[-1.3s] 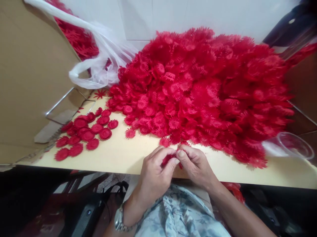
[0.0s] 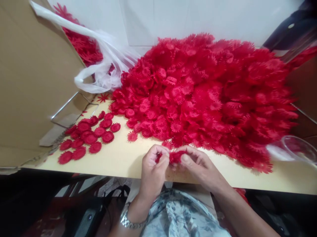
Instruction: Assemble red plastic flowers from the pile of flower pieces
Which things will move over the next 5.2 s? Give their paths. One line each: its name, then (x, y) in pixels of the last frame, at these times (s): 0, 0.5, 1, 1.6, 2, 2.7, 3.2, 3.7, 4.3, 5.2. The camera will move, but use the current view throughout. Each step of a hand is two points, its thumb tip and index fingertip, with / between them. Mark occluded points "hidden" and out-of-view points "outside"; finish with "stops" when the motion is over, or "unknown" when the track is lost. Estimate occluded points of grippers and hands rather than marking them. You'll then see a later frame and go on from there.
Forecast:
red plastic flower piece: (177, 157) (180, 155) (178, 157) (186, 158) (183, 155) hidden hidden hidden hidden hidden
small bunch of red flower pieces: (159, 157) (163, 157) (167, 161) (153, 149) (172, 157) hidden hidden hidden hidden hidden
left hand: (168, 154)/(168, 157) (163, 153)/(162, 151) (173, 159)/(178, 157) (156, 147)/(152, 149) (174, 147)/(172, 152) (169, 119)/(167, 104) (174, 140)/(175, 121) (180, 136)/(180, 122) (157, 116)/(160, 107) (138, 90)/(139, 83)
right hand: (180, 154)/(177, 164) (180, 151)/(186, 166) (178, 158)/(179, 168) (186, 158)/(190, 167) (187, 150)/(188, 163) (198, 117)/(201, 88) (189, 141)/(179, 104) (182, 129)/(179, 123) (207, 89)/(192, 87) (137, 75)/(133, 68)

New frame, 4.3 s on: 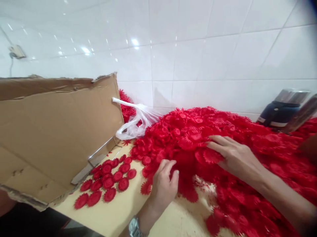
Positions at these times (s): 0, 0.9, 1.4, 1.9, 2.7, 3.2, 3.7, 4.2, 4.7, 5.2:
round stack of red flower pieces: hidden hidden hidden hidden (126, 185) (147, 195) (168, 205) (146, 185) (145, 192) (135, 186)
left hand: (175, 170)/(178, 162) (160, 142)/(160, 136) (158, 145)/(159, 143) (174, 189)/(177, 186) (124, 183)/(127, 180) (142, 199)/(143, 201) (163, 203)/(166, 208) (149, 183)/(151, 187) (142, 191)/(145, 193) (133, 184)/(136, 187)
right hand: (219, 154)/(205, 149) (160, 130)/(157, 125) (170, 119)/(168, 118) (217, 213)/(212, 217) (212, 208)/(203, 204) unknown

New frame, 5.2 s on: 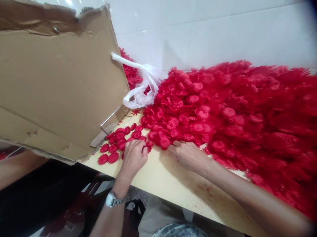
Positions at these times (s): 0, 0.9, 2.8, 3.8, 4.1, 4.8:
round stack of red flower pieces: (147, 149) (195, 168) outside outside outside hidden
left hand: (145, 147)/(148, 149) (193, 167)/(191, 166) (258, 194)/(257, 198) (234, 191)/(233, 195) (262, 193)/(261, 193) (205, 158)/(203, 167)
right hand: (176, 152)/(172, 153) (255, 194)/(248, 199) outside unknown

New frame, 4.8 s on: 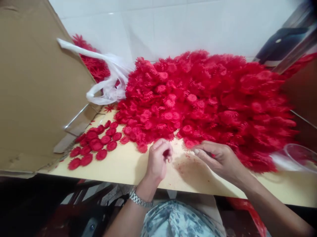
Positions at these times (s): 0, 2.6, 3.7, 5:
left hand: (171, 143)/(169, 151) (158, 123)/(178, 113) (171, 133)/(181, 132) (165, 129)/(189, 123)
right hand: (196, 151)/(195, 159) (184, 128)/(181, 103) (184, 114)/(170, 108) (183, 119)/(166, 121)

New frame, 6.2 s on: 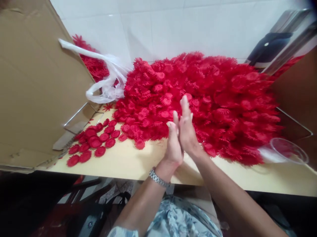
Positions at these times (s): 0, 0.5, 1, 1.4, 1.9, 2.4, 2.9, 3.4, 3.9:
round stack of red flower pieces: hidden hidden hidden (190, 158) (187, 178) (184, 157) (204, 165) (187, 153) (191, 171)
right hand: (183, 124)/(183, 101) (179, 126)/(180, 101) (177, 134)/(176, 104) (198, 106)/(191, 93) (195, 156)/(188, 150) (189, 163)/(186, 159) (207, 169)/(203, 168) (190, 158)/(188, 159) (198, 175)/(194, 177)

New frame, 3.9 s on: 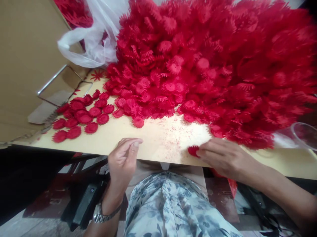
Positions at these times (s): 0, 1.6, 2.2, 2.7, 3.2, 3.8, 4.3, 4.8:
round stack of red flower pieces: (194, 151) (167, 164) (156, 158) (147, 153) (164, 125) (191, 135) (173, 119) (175, 117)
left hand: (139, 143)/(144, 144) (160, 139)/(160, 138) (165, 134)/(164, 136) (157, 120)/(156, 123) (147, 146)/(146, 150) (151, 147)/(159, 147) (150, 146)/(157, 148) (156, 133)/(159, 126)
right hand: (203, 156)/(198, 157) (182, 179)/(170, 183) (165, 169)/(160, 169) (156, 161)/(152, 161) (168, 137)/(166, 138) (199, 143)/(193, 144) (178, 127)/(176, 130) (180, 122)/(175, 123)

